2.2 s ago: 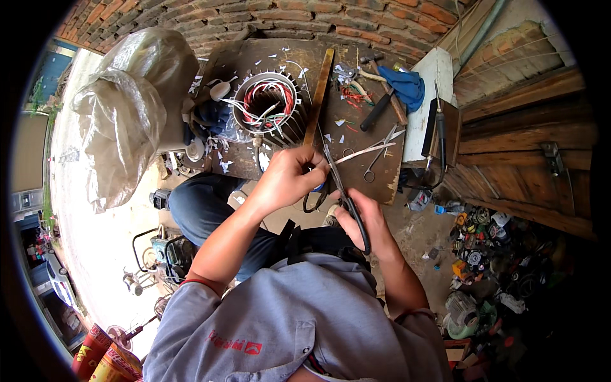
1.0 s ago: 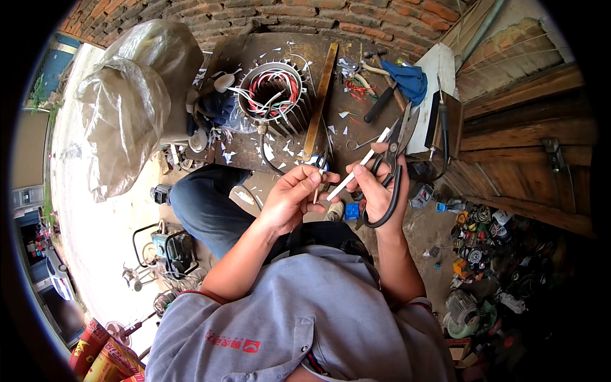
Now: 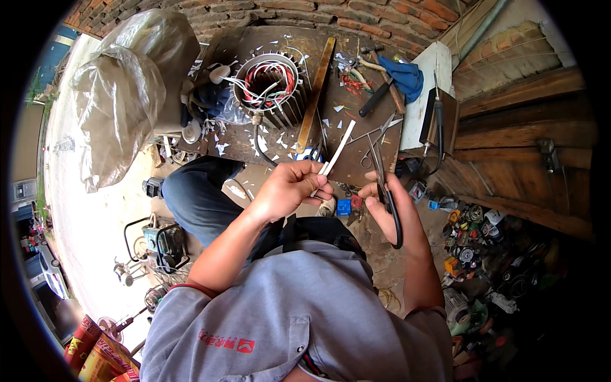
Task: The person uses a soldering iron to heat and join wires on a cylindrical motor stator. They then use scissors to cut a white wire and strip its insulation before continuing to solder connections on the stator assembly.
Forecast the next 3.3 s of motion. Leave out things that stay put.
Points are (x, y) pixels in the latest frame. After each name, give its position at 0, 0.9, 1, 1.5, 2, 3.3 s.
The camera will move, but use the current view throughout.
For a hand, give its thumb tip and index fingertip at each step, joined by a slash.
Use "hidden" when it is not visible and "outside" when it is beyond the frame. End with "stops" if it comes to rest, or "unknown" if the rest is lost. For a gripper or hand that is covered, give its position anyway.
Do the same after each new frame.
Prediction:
large black scissors: (384, 189) (366, 202) (366, 202) (356, 204) (347, 214) (370, 157)
bunch of white insulation sleeving: (334, 158) (354, 168) (353, 168) (353, 169) (335, 180) (330, 172)
left hand: (324, 175)/(330, 176) (335, 186)/(338, 192) (335, 187)/(339, 192) (336, 187)/(332, 192) (325, 192)/(325, 197) (334, 180)/(337, 178)
right hand: (368, 198)/(370, 177) (356, 212)/(357, 197) (356, 212)/(356, 198) (348, 219)/(348, 213) (338, 226)/(336, 220) (351, 158)/(360, 134)

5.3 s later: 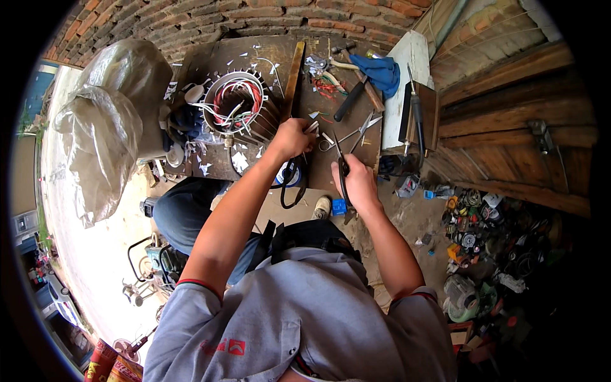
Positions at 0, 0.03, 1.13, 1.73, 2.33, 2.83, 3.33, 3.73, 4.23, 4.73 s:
large black scissors: (342, 168) (347, 162) (336, 143) hidden hidden hidden hidden hidden hidden hidden
bunch of white insulation sleeving: (311, 127) (311, 127) (185, 120) (179, 119) (188, 119) (194, 117) (196, 114) (195, 109) (198, 109) (194, 105)
short white sleeve piece: hidden hidden (334, 118) (201, 114) (211, 109) (209, 112) (211, 111) stops
left hand: (315, 136)/(313, 139) (314, 135)/(312, 138) (197, 108)/(201, 115) (189, 107)/(198, 106) (203, 115)/(207, 112) (207, 116)/(209, 111) (208, 115)/(213, 110) (207, 110)/(209, 117) (210, 111)/(213, 112) (205, 107)/(209, 112)
right hand: (334, 160)/(343, 163) (337, 159)/(348, 161) (334, 118)/(339, 119) (205, 105)/(208, 100) (215, 111)/(218, 106) (214, 112)/(215, 108) (214, 110)/(218, 108) (217, 110)/(216, 107) (217, 109)/(219, 105) (220, 107)/(225, 105)

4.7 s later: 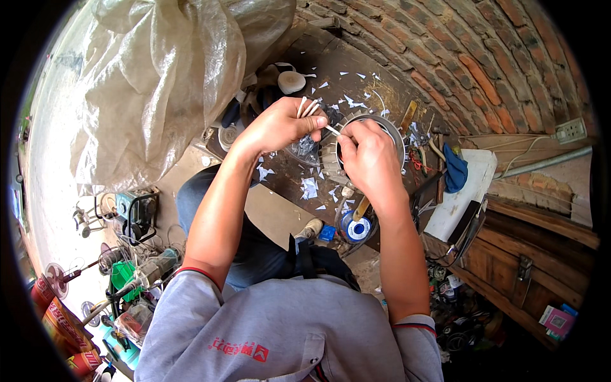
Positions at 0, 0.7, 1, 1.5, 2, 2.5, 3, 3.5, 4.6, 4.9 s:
bunch of white insulation sleeving: (308, 108) (294, 101) (310, 121) (321, 120) (334, 130) (331, 135) (330, 126) (330, 133) (347, 138) (339, 137)
short white sleeve piece: (333, 130) (335, 130) (339, 131) (343, 128) (348, 127) (342, 128) (344, 131) (343, 126) hidden hidden
left hand: (323, 122)/(321, 128) (316, 105)/(322, 117) (337, 122)/(335, 131) (346, 122)/(347, 128) (352, 132)/(352, 137) (348, 132)/(344, 130) (348, 126)/(350, 131) (348, 132)/(340, 122) (344, 138)/(345, 127) (351, 134)/(348, 122)
right hand: (345, 137)/(349, 137) (351, 141)/(347, 138) (348, 146)/(347, 139) (347, 144)/(351, 145) (351, 143)/(354, 144) (349, 146)/(352, 145) (348, 146)/(351, 143) (359, 154)/(358, 148) (355, 166)/(348, 152) (405, 137)/(406, 121)

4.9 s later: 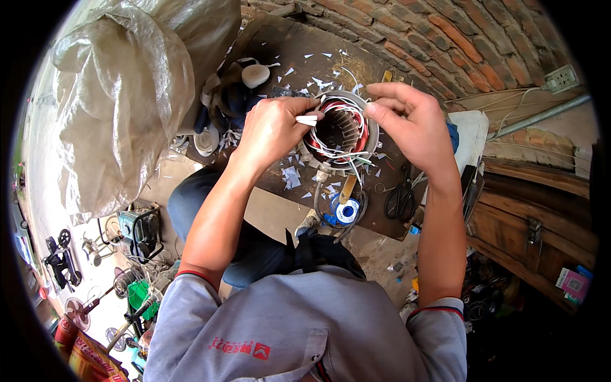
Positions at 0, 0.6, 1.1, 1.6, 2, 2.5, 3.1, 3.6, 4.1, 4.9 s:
bunch of white insulation sleeving: (306, 120) (346, 144) (301, 108) (319, 100) (335, 131) (334, 143) (338, 144) stops
short white sleeve piece: hidden hidden (412, 190) (385, 176) (366, 155) (361, 156) (381, 148) (386, 164) (363, 158) (365, 157)
left hand: (317, 116)/(313, 103) (366, 158)/(364, 168) (318, 116)/(329, 124) (324, 103)/(329, 129) (351, 144)/(346, 139) (343, 157)/(345, 147) stops
right hand: (371, 107)/(371, 91) (361, 137)/(358, 138) (423, 168)/(418, 173) (367, 168)/(371, 160) (367, 158)/(368, 156) (370, 158)/(372, 154) (381, 166)/(379, 146) (379, 165)/(378, 155) (374, 162)/(373, 153) (370, 162)/(371, 151)

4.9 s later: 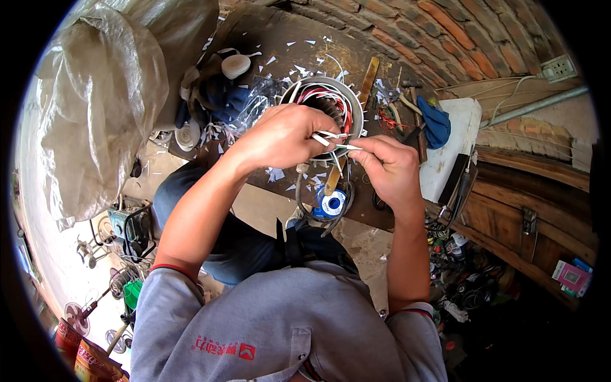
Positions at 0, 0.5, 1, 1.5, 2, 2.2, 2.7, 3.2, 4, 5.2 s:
bunch of white insulation sleeving: (324, 138) (321, 136) (313, 136) (311, 133) (306, 113) (299, 124) (313, 137) (315, 138) (338, 133) (346, 128)
short white sleeve piece: hidden hidden hidden hidden (344, 106) (406, 110) (363, 138) (349, 140) (354, 151) (357, 147)
left hand: (329, 147)/(331, 138) (321, 145)/(327, 132) (317, 146)/(318, 135) (318, 144)/(326, 129) (327, 125)/(340, 116) (320, 133)/(323, 125) (320, 145)/(326, 137) (322, 149)/(326, 138) (339, 148)/(346, 136) (346, 141)/(347, 136)
right hand: (355, 152)/(355, 141) (353, 150)/(352, 140) (336, 149)/(339, 144) (348, 144)/(355, 137) (348, 99)/(349, 83) (397, 113)/(389, 102) (367, 141)/(364, 133) (357, 143)/(355, 136) (354, 138)/(346, 133) (351, 134)/(345, 125)

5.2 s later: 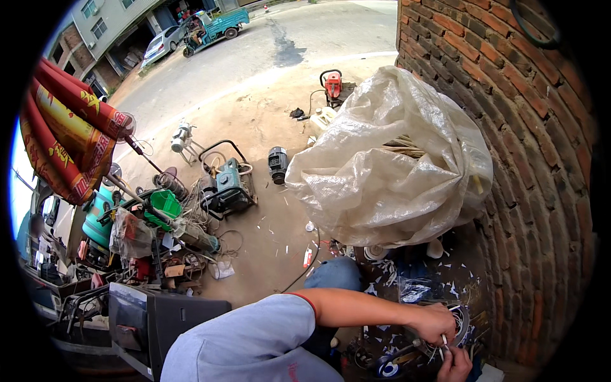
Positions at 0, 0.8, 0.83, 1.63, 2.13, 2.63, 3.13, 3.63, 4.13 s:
bunch of white insulation sleeving: (445, 340) (434, 335) (433, 336) (432, 333) (431, 335) (431, 336) (430, 340) (429, 336) (431, 334)
short white sleeve piece: (442, 353) (444, 346) (443, 347) (438, 343) (436, 343) (438, 346) (441, 348) (441, 346) (432, 343)
left hand: (438, 346)/(439, 344) (429, 340)/(433, 337) (429, 341)/(433, 337) (425, 333)/(431, 331) (426, 333)/(430, 331) (426, 333)/(431, 331) (430, 343)/(437, 340) (428, 338)/(436, 338) (426, 339)/(432, 332)
right hand: (447, 345)/(449, 339) (448, 353)/(450, 350) (446, 353)/(449, 349) (441, 350)/(446, 347) (440, 351)/(441, 349) (435, 347)/(437, 345) (438, 352)/(444, 350) (440, 348)/(444, 349) (433, 345)/(436, 348)

